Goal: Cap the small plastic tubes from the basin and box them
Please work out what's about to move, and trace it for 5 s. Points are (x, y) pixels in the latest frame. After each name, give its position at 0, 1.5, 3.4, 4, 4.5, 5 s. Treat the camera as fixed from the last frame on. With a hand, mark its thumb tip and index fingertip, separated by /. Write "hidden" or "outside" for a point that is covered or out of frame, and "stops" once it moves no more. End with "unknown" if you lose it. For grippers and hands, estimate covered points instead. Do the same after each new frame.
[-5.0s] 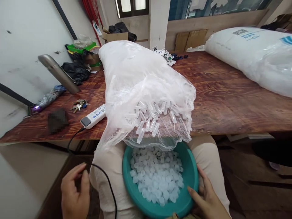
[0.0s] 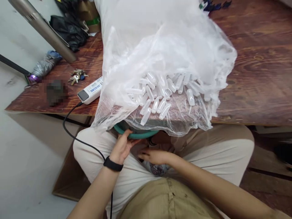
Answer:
teal plastic basin: (136, 130) (168, 165) (172, 169) stops
left hand: (133, 131)/(131, 130) (136, 210)/(136, 176) (129, 138)/(130, 129) (169, 147)/(174, 141) (146, 84)/(149, 75) (162, 66)/(155, 71)
right hand: (138, 158)/(136, 154) (213, 179)/(202, 160) (213, 149)/(203, 135) (163, 70)/(163, 65) (158, 80)/(157, 74) (164, 75)/(166, 69)

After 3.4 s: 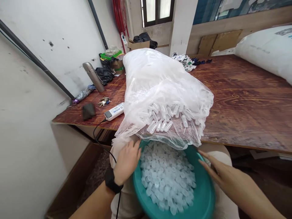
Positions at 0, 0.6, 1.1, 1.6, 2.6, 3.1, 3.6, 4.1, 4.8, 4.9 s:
heap of translucent plastic tubes: (162, 119) (162, 119) (160, 123) (163, 120) (168, 120) (168, 129) (168, 174) (168, 174) hidden hidden
small translucent plastic tube: hidden hidden hidden hidden hidden hidden hidden hidden (162, 161) (158, 166)
left hand: (138, 148)/(139, 141) (167, 153)/(171, 149) (152, 110)/(155, 104) (163, 99)/(158, 101) (155, 114)/(152, 108) (164, 114)/(164, 112) (161, 169)/(166, 165) (164, 197)/(166, 186) (163, 164)/(163, 158) (160, 155)/(159, 152)
right hand: (202, 159)/(196, 150) (163, 101)/(164, 98) (161, 107)/(160, 103) (165, 104)/(167, 100) unknown

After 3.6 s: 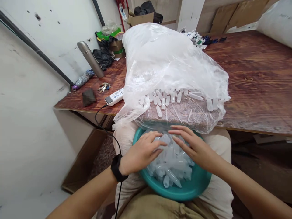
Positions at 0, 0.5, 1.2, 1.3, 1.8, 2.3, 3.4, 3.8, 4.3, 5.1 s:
small translucent plastic tube: hidden hidden (162, 144) (159, 148) (151, 148) (144, 155) (152, 155) (157, 164) (162, 171) (156, 153)
small white plastic cap: hidden hidden hidden hidden hidden hidden hidden (172, 166) (173, 174) hidden
left hand: (161, 150)/(166, 147) (163, 174)/(165, 166) (163, 146)/(164, 141) (161, 138)/(160, 135) (153, 141)/(148, 133) (150, 141)/(150, 141) (152, 152)/(156, 151) (162, 167)/(162, 157) (165, 176)/(166, 162) (154, 158)/(158, 154)
right hand: (175, 139)/(168, 134) (175, 155)/(168, 154) (173, 164)/(165, 163) (169, 167)/(161, 167) (166, 161)/(161, 164) (167, 164)/(162, 168) (166, 157)/(161, 155) (171, 169)/(165, 162) (173, 173)/(172, 178) (169, 159)/(165, 156)

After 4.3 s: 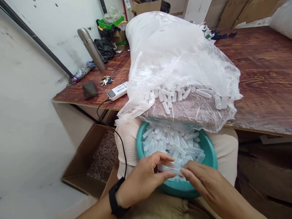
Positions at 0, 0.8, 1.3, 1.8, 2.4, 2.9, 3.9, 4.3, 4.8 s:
small translucent plastic tube: (169, 170) (161, 150) hidden hidden (173, 176) (172, 175) (170, 156) (169, 150) (158, 148)
small translucent plastic tube: hidden hidden (164, 156) (170, 160) (178, 171) (176, 170) (172, 152) (171, 145) (163, 143)
left hand: (174, 174)/(173, 161) (160, 156)/(163, 151) (157, 156)/(160, 155) (164, 164)/(172, 156) (170, 173)/(177, 167) (174, 176)/(175, 170) (170, 153)/(169, 147) (168, 151)/(169, 147) (175, 150)/(174, 148)
right hand: (182, 172)/(180, 176) (175, 157)/(170, 154) (175, 152)/(166, 147) (185, 163)/(174, 153) (188, 181)/(176, 166) (186, 177)/(177, 168) (183, 157)/(180, 156) (181, 157)/(173, 156) (183, 154)/(179, 151)

